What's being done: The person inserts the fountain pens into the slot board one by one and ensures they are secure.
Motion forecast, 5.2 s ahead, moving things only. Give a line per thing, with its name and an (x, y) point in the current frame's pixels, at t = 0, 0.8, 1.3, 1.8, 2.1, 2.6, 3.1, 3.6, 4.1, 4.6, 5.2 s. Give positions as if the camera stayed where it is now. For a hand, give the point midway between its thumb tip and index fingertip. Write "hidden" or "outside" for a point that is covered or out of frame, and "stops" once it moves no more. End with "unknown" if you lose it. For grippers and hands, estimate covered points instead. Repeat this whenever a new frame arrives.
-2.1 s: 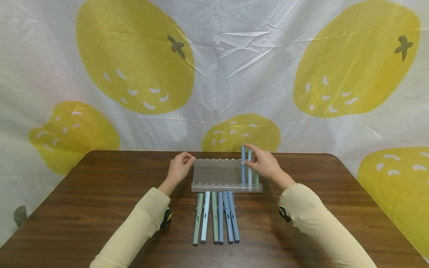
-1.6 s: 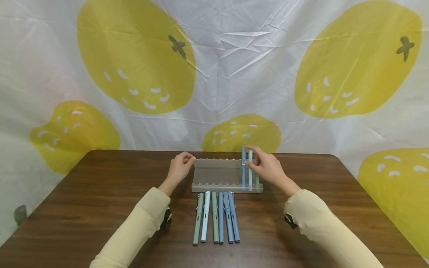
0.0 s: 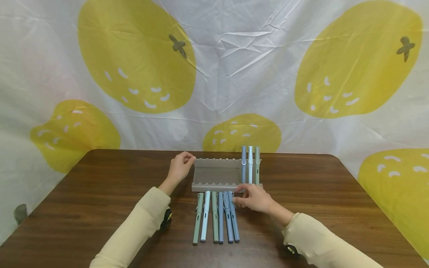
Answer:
blue fountain pen: (234, 216) (243, 216) (249, 218) (246, 222) (248, 222) (250, 219) (248, 210) (244, 201) (245, 189) (245, 177) (243, 166)
right hand: (235, 192) (238, 194) (238, 197) (235, 200) (235, 200) (236, 194) (239, 184) (239, 175) (242, 164) (245, 156) (245, 146)

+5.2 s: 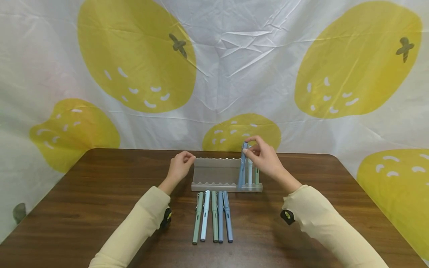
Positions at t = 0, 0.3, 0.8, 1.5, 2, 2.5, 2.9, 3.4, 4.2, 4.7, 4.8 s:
right hand: (245, 146) (245, 144) (244, 148) (240, 151) (238, 151) (238, 151) (238, 151) (238, 151) (235, 167) (234, 178) (234, 180)

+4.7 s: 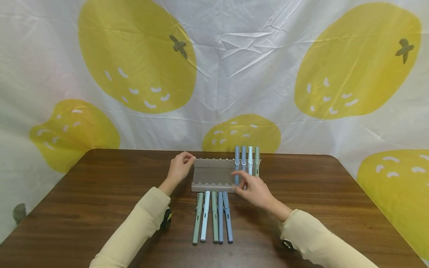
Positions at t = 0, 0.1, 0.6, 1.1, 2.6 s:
blue fountain pen: (228, 217) (228, 217) (228, 217) (227, 217) (237, 214)
right hand: (234, 178) (233, 180) (229, 191) stops

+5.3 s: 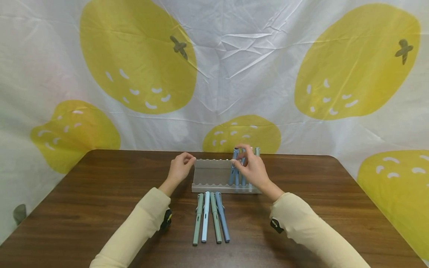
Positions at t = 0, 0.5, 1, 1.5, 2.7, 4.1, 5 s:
right hand: (235, 153) (233, 153) (232, 154) (233, 153) (232, 152) (227, 183) (220, 194)

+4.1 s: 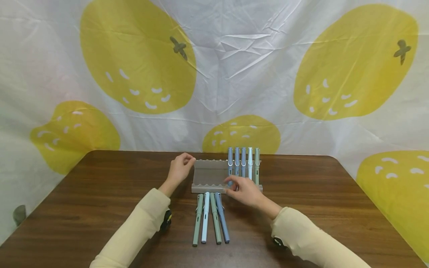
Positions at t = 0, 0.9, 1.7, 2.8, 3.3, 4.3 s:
blue fountain pen: (223, 217) (222, 217) (237, 218) (237, 222) (236, 216) (231, 182)
right hand: (226, 184) (219, 194) (226, 195) (224, 199) (227, 189) (230, 159)

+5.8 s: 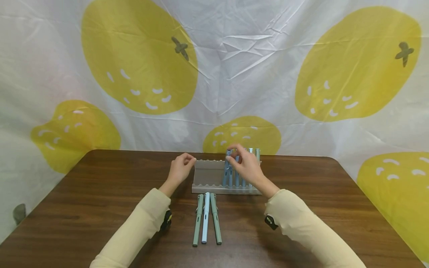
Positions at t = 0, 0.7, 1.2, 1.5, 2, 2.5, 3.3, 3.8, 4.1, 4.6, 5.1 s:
right hand: (229, 152) (227, 153) (226, 154) (225, 154) (225, 153) (226, 156) (224, 174) (223, 183) (221, 188) (217, 193) (216, 197)

